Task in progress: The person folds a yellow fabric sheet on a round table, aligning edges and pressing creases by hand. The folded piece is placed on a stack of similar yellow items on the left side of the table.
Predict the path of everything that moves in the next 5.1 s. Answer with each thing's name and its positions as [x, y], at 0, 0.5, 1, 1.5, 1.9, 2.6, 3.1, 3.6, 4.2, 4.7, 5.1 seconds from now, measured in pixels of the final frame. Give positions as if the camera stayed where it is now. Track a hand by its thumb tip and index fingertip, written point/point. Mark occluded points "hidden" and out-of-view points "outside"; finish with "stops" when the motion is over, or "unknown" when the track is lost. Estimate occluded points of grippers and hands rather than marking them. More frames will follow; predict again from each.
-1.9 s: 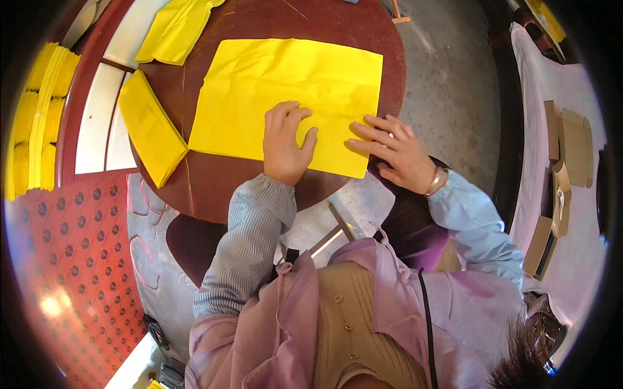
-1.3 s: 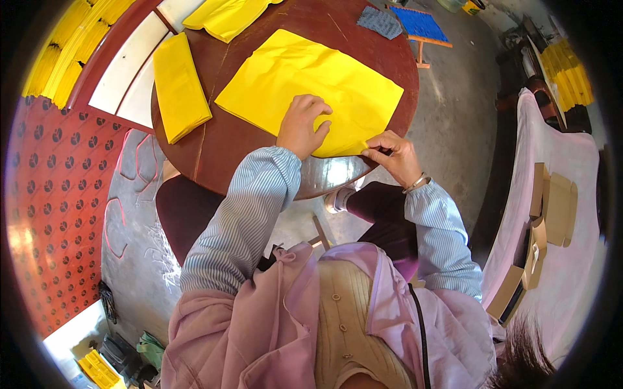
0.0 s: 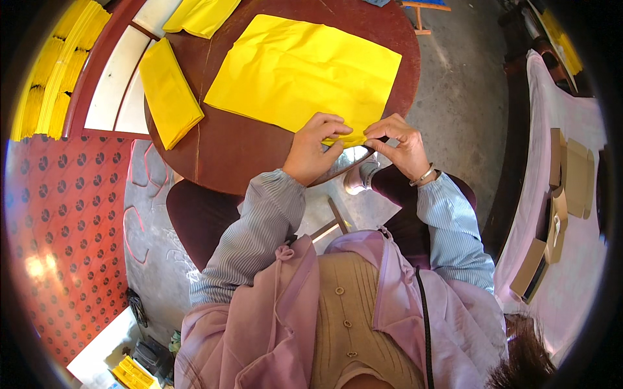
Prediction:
right hand: [368, 144]/[368, 135] [369, 151]/[367, 142] [365, 148]/[368, 140] [365, 148]/[367, 142] [365, 148]/[369, 142] [369, 153]/[373, 138] [363, 159]/[362, 150] [361, 154]/[365, 148] stops

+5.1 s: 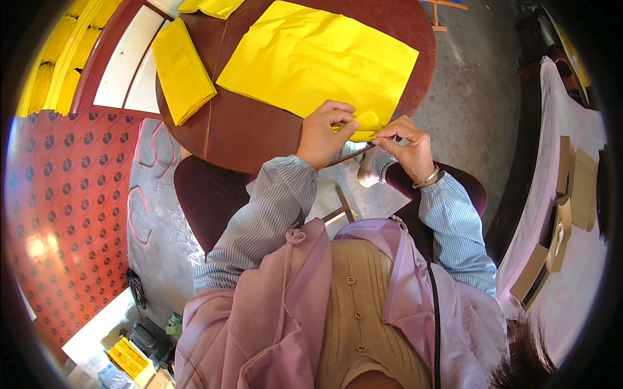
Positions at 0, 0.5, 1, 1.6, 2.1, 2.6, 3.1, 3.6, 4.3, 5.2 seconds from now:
left hand: [356, 126]/[352, 122] [356, 133]/[353, 128] [356, 138]/[353, 133] [354, 126]/[351, 121] [353, 125]/[352, 121] [355, 126]/[351, 120] [353, 127]/[353, 119] [355, 124]/[352, 117] [356, 127]/[353, 119] [355, 130]/[356, 122]
right hand: [377, 142]/[380, 137] [410, 49]/[408, 46] outside [381, 152]/[377, 139] [374, 143]/[374, 135] [372, 142]/[382, 136] [375, 140]/[379, 134] [375, 139]/[379, 128] [374, 139]/[378, 129] [375, 141]/[378, 134]

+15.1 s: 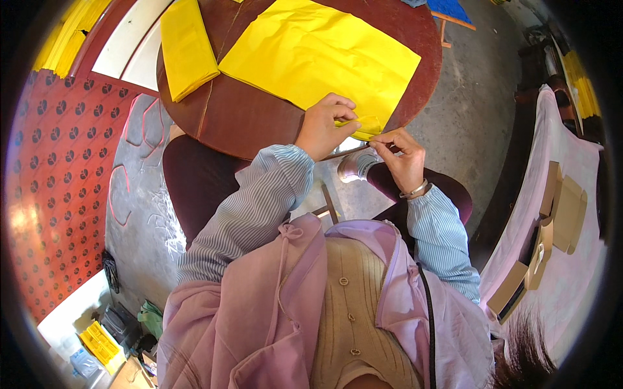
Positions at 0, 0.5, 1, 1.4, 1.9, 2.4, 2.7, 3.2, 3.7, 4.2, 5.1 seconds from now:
yellow fabric sheet: [322, 61] [322, 61] [322, 61] [322, 60] [322, 58] [322, 68] [324, 73] [321, 78] [322, 81] stops
left hand: [355, 126]/[352, 120] [352, 133]/[353, 124] [355, 128]/[351, 120] [355, 127]/[352, 119] [358, 131]/[354, 124] [388, 142]/[387, 127] [281, 121]/[282, 106] [274, 145]/[272, 128] [315, 83]/[304, 50] [320, 91]/[309, 51] [316, 94]/[315, 61]
right hand: [372, 144]/[376, 139] [372, 142]/[378, 137] [370, 144]/[382, 137] [372, 143]/[376, 138] [380, 141]/[388, 116] [408, 132]/[406, 125] [411, 133]/[410, 124] [425, 136]/[411, 121] [316, 72]/[323, 44] [374, 65]/[389, 43] [408, 134]/[380, 114]

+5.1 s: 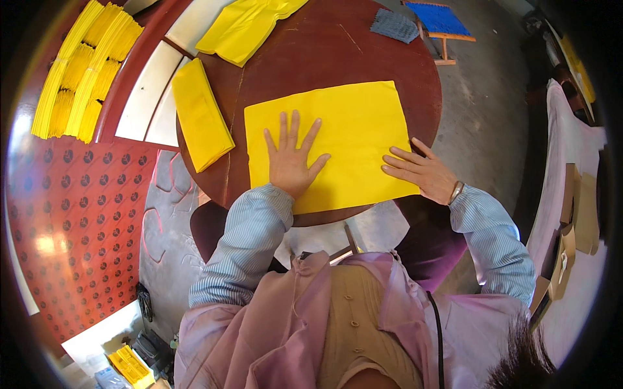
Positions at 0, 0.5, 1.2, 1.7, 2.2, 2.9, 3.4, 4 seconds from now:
yellow fabric sheet: [329, 146] [326, 136] [322, 134] [323, 135] [322, 131] [330, 123] [348, 148] [323, 166]
left hand: [325, 155]/[319, 122] [257, 187]/[256, 159] [270, 178]/[232, 154] [271, 180]/[244, 156] [304, 172]/[305, 146] [313, 153]/[296, 125] [359, 128]/[349, 90] [337, 171]/[353, 138]
right hand: [415, 180]/[385, 167] [411, 156]/[405, 150] [402, 144]/[413, 126] [401, 148]/[397, 138] [402, 141]/[396, 127] [381, 144]/[395, 118] [366, 197]/[362, 183] [362, 153]/[376, 121]

